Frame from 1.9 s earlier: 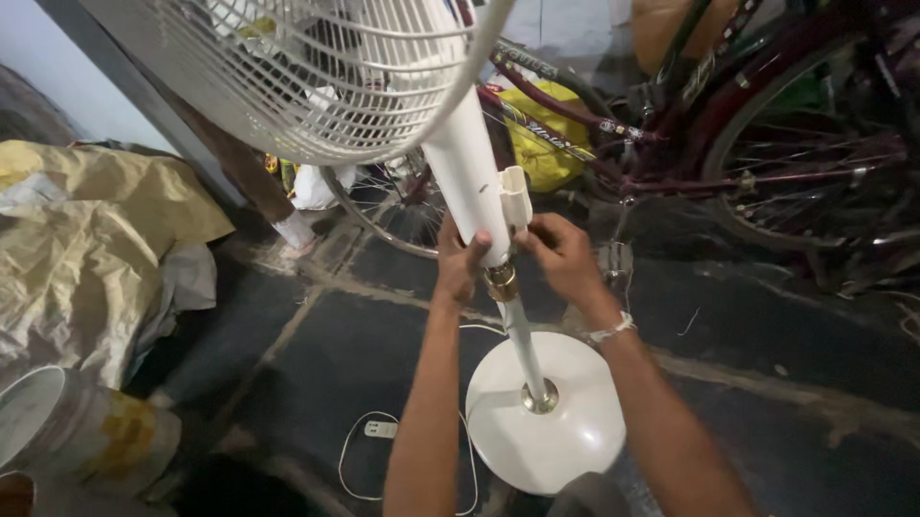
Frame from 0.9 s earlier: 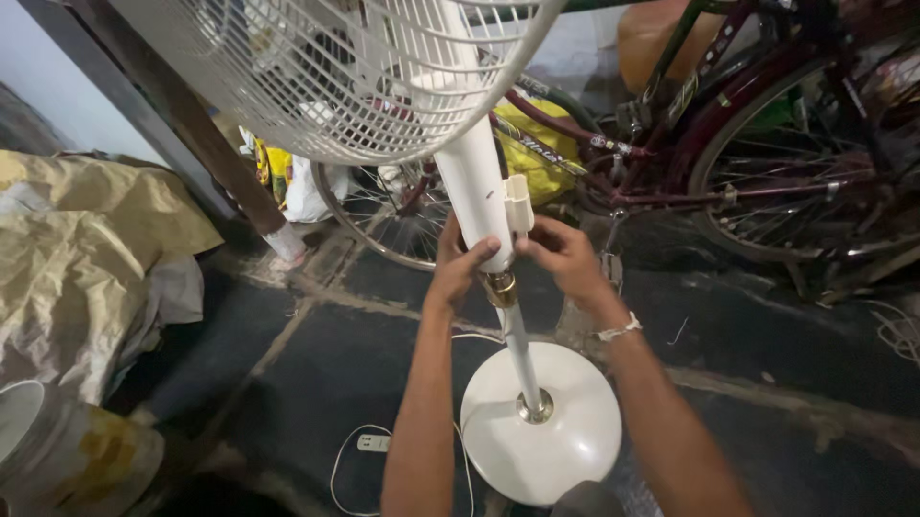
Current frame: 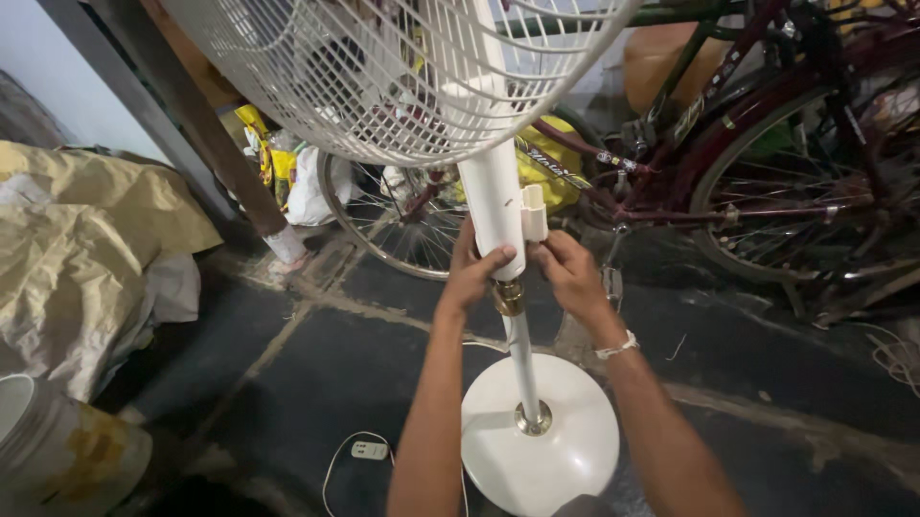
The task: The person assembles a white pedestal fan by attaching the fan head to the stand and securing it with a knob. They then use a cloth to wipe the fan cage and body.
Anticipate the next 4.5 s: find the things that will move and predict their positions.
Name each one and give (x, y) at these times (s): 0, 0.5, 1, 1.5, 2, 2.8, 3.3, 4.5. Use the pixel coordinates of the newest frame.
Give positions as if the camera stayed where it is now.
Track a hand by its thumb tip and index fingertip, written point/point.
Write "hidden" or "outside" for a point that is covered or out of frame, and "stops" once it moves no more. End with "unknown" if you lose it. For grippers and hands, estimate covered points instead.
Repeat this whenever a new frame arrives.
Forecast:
right hand: (539, 248)/(536, 243) (541, 245)/(530, 240) (537, 247)/(529, 238) (538, 247)/(533, 242) (540, 241)/(529, 243) (539, 241)/(532, 234) (545, 246)/(534, 229) (516, 304)/(517, 273)

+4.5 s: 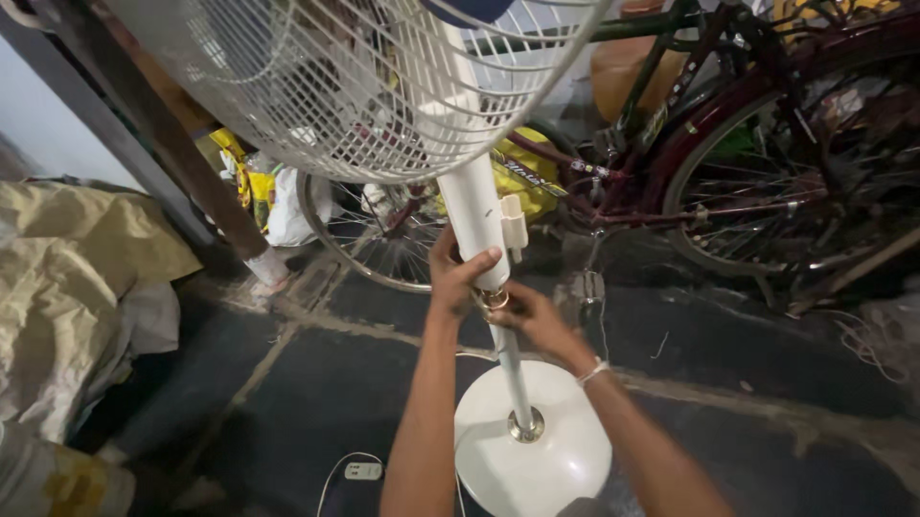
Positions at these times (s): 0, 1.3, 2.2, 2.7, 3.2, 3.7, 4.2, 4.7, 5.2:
white pedestal fan: (463, 175) (469, 168) (470, 169) (474, 166) (477, 169) (495, 206) stops
left hand: (496, 254)/(482, 218) (500, 252)/(487, 216) (503, 249)/(481, 204) (506, 250)/(487, 207) (507, 250)/(479, 204) (515, 300)/(478, 252) (493, 331)/(489, 324) (521, 410)/(511, 406) outside
right hand: (497, 314)/(497, 283) (520, 253)/(514, 234) (521, 245)/(516, 241) (521, 243)/(513, 238) (521, 241)/(512, 237) (558, 292)/(552, 280) (618, 452)/(612, 445) outside outside

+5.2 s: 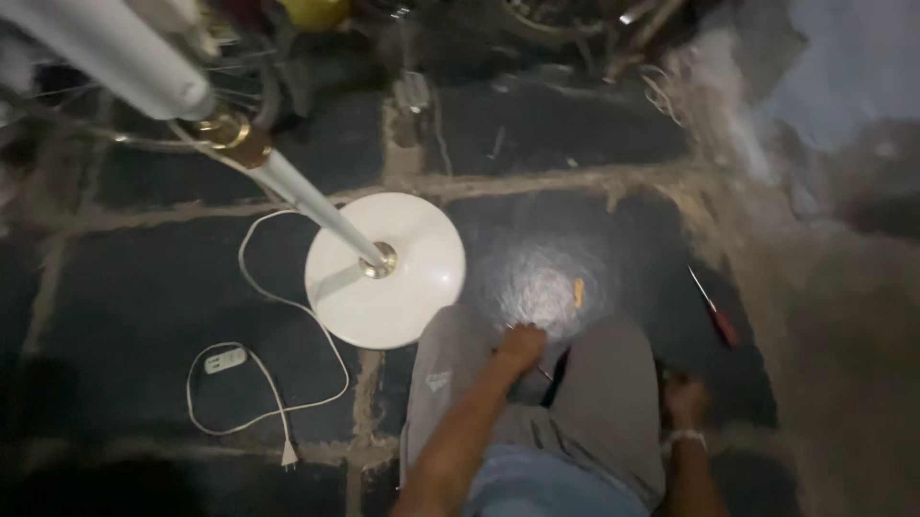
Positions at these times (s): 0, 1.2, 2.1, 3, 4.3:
dark cloth: (666, 385) hidden (562, 273) outside hidden
small red and black screwdriver: (538, 366) (529, 326) (504, 279) hidden hidden
left hand: (539, 345)/(540, 340) (538, 338)/(539, 330) (523, 294)/(521, 282) unknown
right hand: (668, 362)/(673, 361) (677, 352)/(687, 353) (571, 266)/(576, 250) (746, 419)/(733, 293) unknown

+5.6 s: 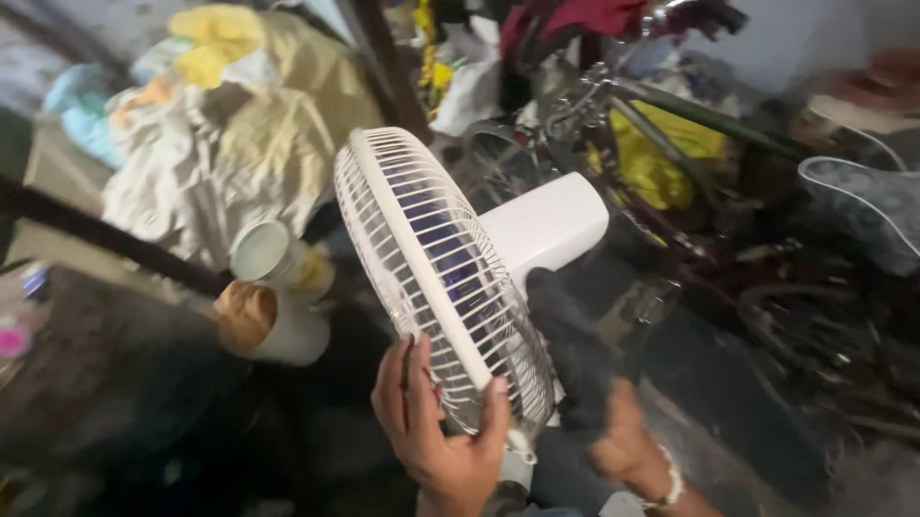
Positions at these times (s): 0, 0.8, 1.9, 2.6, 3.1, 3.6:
white pedestal fan: (482, 280) (478, 285) (494, 266) (499, 258) (510, 259) (544, 260)
dark cloth: (572, 352) (525, 348) (654, 385) (688, 408) (685, 391) (581, 390)
small red and black screwdriver: (436, 391) (388, 389) (327, 330) (302, 288) (309, 275) (316, 262)
left hand: (500, 378)/(423, 338) (452, 399)/(393, 348) (383, 363)/(354, 293) (333, 305)/(326, 246) (348, 291)/(314, 230) (354, 275)/(330, 224)
right hand: (576, 407)/(567, 344) (531, 339)/(516, 332) (740, 387)/(701, 341) (809, 426)/(755, 359) (770, 398)/(712, 356) (638, 332)/(605, 316)

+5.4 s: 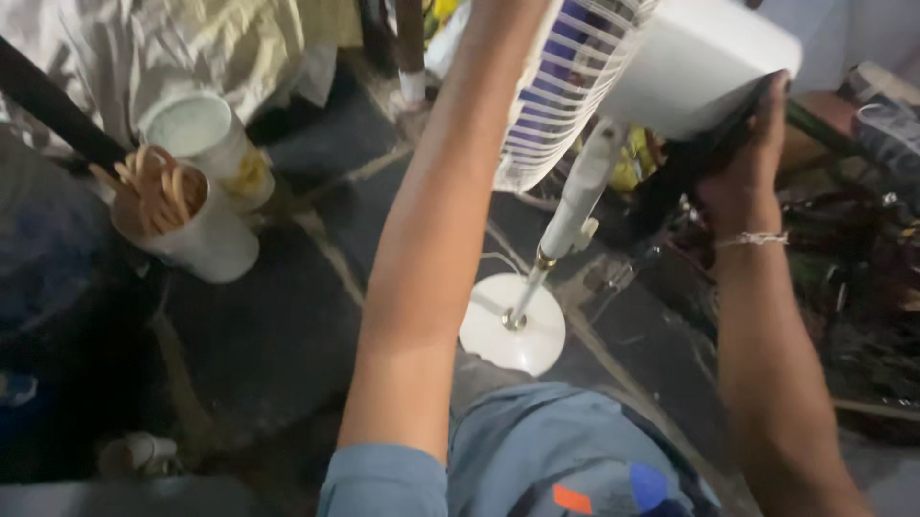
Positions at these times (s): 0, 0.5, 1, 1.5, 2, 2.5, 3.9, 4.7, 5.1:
white pedestal fan: (604, 108) (586, 117) (587, 128) (594, 141) (606, 127) (613, 122) (615, 100) (619, 104) (626, 102)
dark cloth: (697, 158) (675, 181) (678, 185) (687, 197) (615, 311) (572, 242) (582, 226) (602, 227) (573, 259)
small red and black screwdriver: hidden hidden hidden hidden outside (563, 2) (538, 5) (545, 20) (545, 17)
right hand: (791, 79)/(725, 58) (749, 82)/(704, 83) (729, 95)/(704, 90) (748, 110)/(709, 105) (625, 263)/(623, 253) (597, 207)/(578, 202) (593, 200)/(586, 212) (593, 206)/(599, 229) (598, 206)/(592, 229)

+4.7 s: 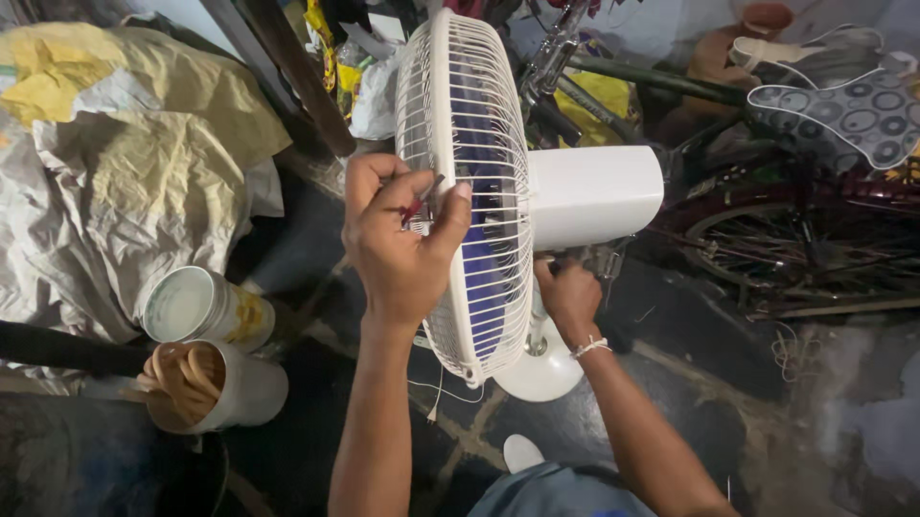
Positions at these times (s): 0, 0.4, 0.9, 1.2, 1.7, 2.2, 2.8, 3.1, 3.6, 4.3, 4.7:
dark cloth: (558, 273) (544, 312) (545, 274) (547, 289) (565, 305) (678, 286) (684, 244) (703, 259) (593, 337) (580, 184) (578, 201)
small red and black screwdriver: (411, 210) (409, 209) (409, 214) (419, 211) hidden hidden (627, 303) (623, 293) (732, 303) (432, 277) hidden
left hand: (464, 190)/(435, 177) (470, 190)/(439, 175) (464, 189)/(436, 176) (478, 186)/(447, 170) (467, 189)/(439, 176) (416, 202)/(384, 173) (670, 287)/(640, 308) (661, 286)/(628, 305) (729, 309)/(715, 296) (490, 262)/(415, 226) (455, 250)/(418, 214)
right hand: (541, 259)/(557, 273) (546, 256)/(550, 275) (536, 261)/(560, 276) (545, 257)/(558, 267) (576, 267)/(572, 277) (706, 282)/(714, 276) (721, 224)/(709, 200) (728, 239)/(724, 221) (690, 325)/(680, 317) (592, 238)/(596, 233) (587, 257)/(594, 250)

